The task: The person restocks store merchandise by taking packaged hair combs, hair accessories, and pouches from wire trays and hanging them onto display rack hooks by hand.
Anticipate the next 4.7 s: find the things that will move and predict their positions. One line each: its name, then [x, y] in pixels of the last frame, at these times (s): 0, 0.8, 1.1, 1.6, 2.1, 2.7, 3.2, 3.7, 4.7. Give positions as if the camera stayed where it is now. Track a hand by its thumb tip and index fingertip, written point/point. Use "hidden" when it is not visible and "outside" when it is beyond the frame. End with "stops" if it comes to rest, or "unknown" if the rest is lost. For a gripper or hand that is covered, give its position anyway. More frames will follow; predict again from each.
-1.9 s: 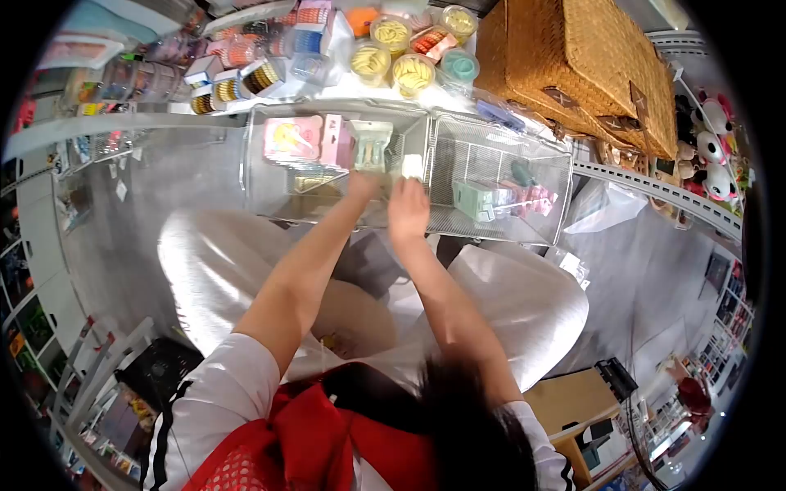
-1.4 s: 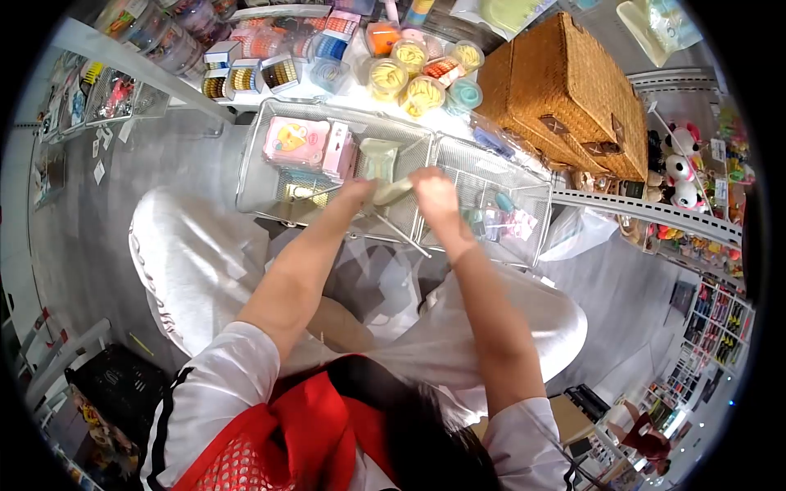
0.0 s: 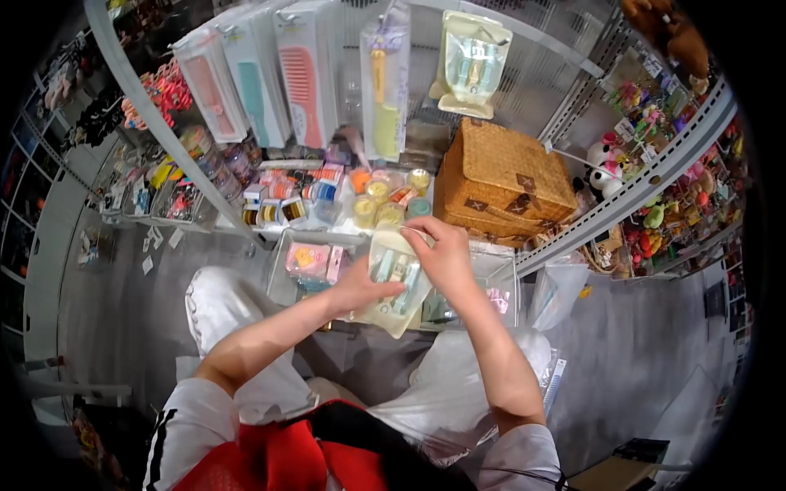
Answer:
pale yellow pouch of hair clips: [399, 273] [457, 224] [511, 134] [499, 96] [478, 72] stops
pale yellow pouch of hair clips: [387, 292] [376, 242] [373, 193] [440, 71] [467, 68] [495, 90] [486, 84] stops
left hand: [404, 287]/[402, 255] [380, 209]/[380, 215] [382, 137]/[385, 151] [433, 16]/[435, 34] [460, 22]/[464, 38] [494, 45]/[491, 59] [479, 46]/[473, 51] outside/[448, 10] [450, 40]/[433, 48]
right hand: [409, 229]/[410, 221] [489, 196]/[483, 197] [544, 95]/[543, 98] [523, 60]/[522, 67] [507, 47]/[506, 59] [519, 63]/[519, 66] [510, 63]/[512, 70] [525, 29]/[513, 37] [604, 180]/[604, 183]

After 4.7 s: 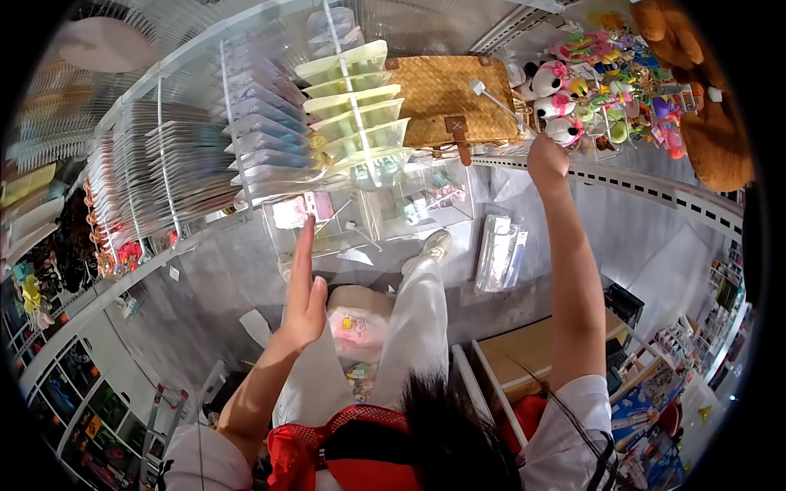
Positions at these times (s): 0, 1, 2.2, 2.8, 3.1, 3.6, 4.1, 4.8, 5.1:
empty white display hook: [506, 110] [495, 128] [507, 93] [487, 94] [518, 78] [480, 102] [481, 99] [560, 74] [556, 79]
left hand: [322, 279]/[308, 224] [430, 275]/[436, 249] [542, 137]/[538, 132] [535, 132]/[527, 129] [546, 122]/[547, 118] [533, 135]/[530, 136] [524, 130]/[520, 131] [436, 265]/[441, 246] [442, 272]/[447, 253]
right hand: [540, 147]/[542, 142] [533, 148]/[530, 147] [528, 239]/[524, 223] [526, 253]/[522, 238] [527, 248]/[523, 234] [523, 259]/[519, 245] [532, 142]/[533, 134] [558, 94]/[561, 122] [542, 103]/[545, 123]

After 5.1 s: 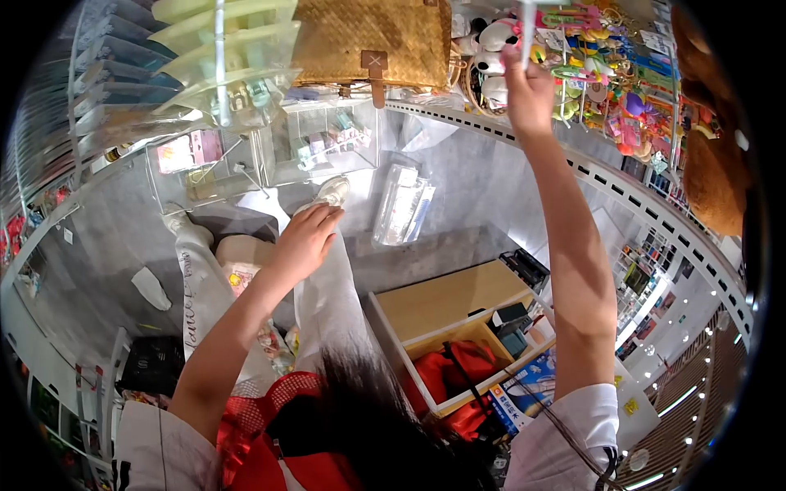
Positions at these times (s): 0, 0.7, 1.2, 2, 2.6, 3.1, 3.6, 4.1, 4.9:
empty white display hook: [527, 31] outside outside [426, 31] stops
display hook loaded with pastel accessories: [332, 144] [332, 144] [332, 144] [332, 144] [332, 144] [332, 144] [317, 154] [312, 182] [302, 255]
left hand: [333, 235]/[341, 213] [398, 98]/[406, 48] [277, 244]/[285, 219] [221, 266]/[226, 255] [169, 263]/[170, 255] [318, 244]/[322, 238] [210, 265]/[211, 262] [248, 210]/[249, 209] [176, 265]/[183, 270]
right hand: [502, 51]/[497, 74] [454, 1]/[439, 4] outside [341, 219]/[355, 200] [316, 209]/[323, 201] [331, 161]/[325, 151] [314, 161]/[315, 159] [301, 195]/[295, 192] [415, 306]/[428, 289]

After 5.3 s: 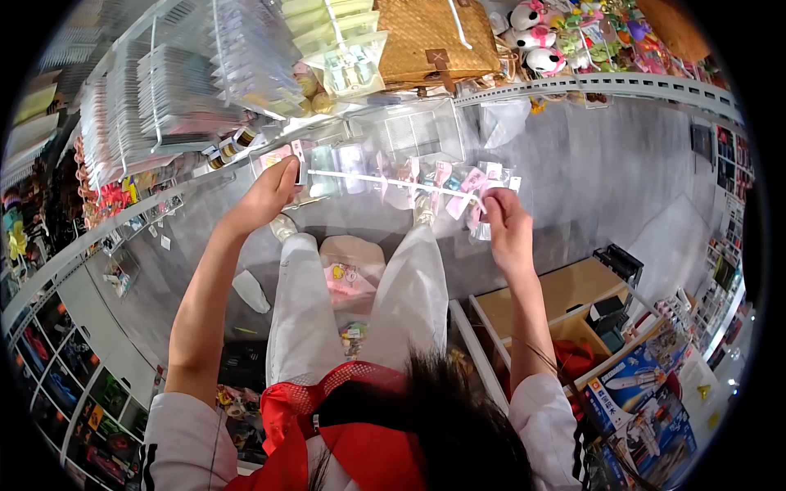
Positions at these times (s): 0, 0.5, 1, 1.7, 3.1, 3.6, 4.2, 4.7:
empty white display hook: [457, 17] [457, 17] [457, 17] outside [304, 116] [336, 118] [444, 54] outside
display hook loaded with pastel accessories: [399, 185] [406, 197] [454, 199] [506, 162] outside outside outside outside
left hand: [296, 164]/[293, 184] [322, 156]/[316, 175] [427, 125]/[423, 124] [449, 4]/[461, 11] [310, 197]/[338, 209] [339, 197]/[365, 206] [463, 136]/[479, 148] [522, 105]/[521, 88]
right hand: [488, 199]/[487, 197] [479, 231]/[481, 229] [483, 270]/[483, 278] [506, 251]/[502, 251] [452, 20]/[450, 27] [457, 26]/[454, 33] [455, 172]/[461, 147] [561, 44]/[561, 25]

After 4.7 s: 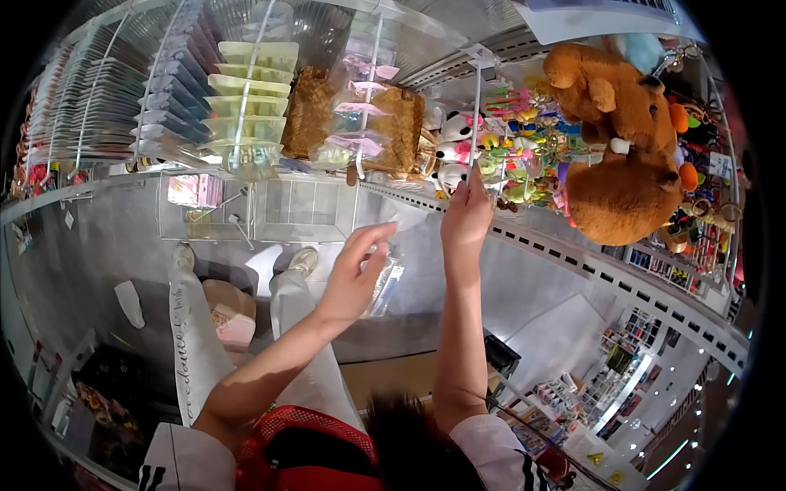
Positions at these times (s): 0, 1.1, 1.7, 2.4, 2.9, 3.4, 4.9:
bunch of pink cartoon comb packs: [188, 189] [188, 189] [188, 189] [188, 189] [188, 188] [188, 188] [190, 238]
left hand: [387, 249]/[394, 229] [211, 278]/[212, 273] [165, 200]/[166, 191] [141, 228]/[140, 218] [137, 216]/[140, 209] [137, 219]/[139, 212] [179, 252]/[194, 231]
right hand: [464, 184]/[476, 163] [350, 223]/[368, 216] [246, 210]/[258, 197] [197, 212]/[201, 211] [192, 187]/[204, 186] [189, 189]/[204, 189] [208, 229]/[210, 219]

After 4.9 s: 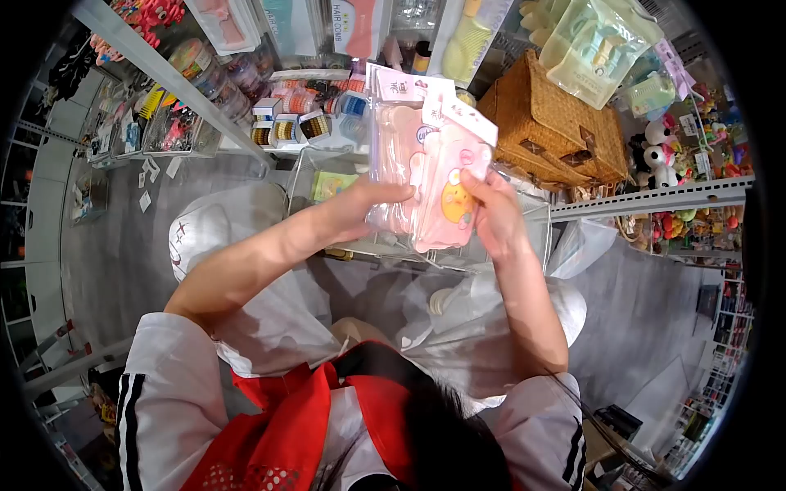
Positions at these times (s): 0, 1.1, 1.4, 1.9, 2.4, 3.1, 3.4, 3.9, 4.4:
bunch of pink cartoon comb packs: [432, 176] [437, 186] [496, 200] [497, 205] [430, 172] [442, 159] [422, 153] [425, 176] [434, 175]
purple cartoon comb pack: hidden [368, 145] [346, 192] [343, 194] [333, 194] stops
left hand: [412, 191]/[432, 174] [380, 172]/[379, 157] [331, 195]/[344, 176] [334, 173]/[345, 158] [406, 185]/[436, 189] [434, 217]/[446, 190] [416, 193]/[425, 160] [382, 146]/[405, 145] [394, 164]/[412, 170]
right hand: [467, 171]/[461, 163] [455, 179]/[439, 166] [509, 196]/[497, 182] [512, 208]/[501, 201] [470, 160]/[459, 145] [512, 154]/[494, 136] [542, 139]/[522, 125] [463, 168]/[454, 163] [475, 160]/[463, 149]

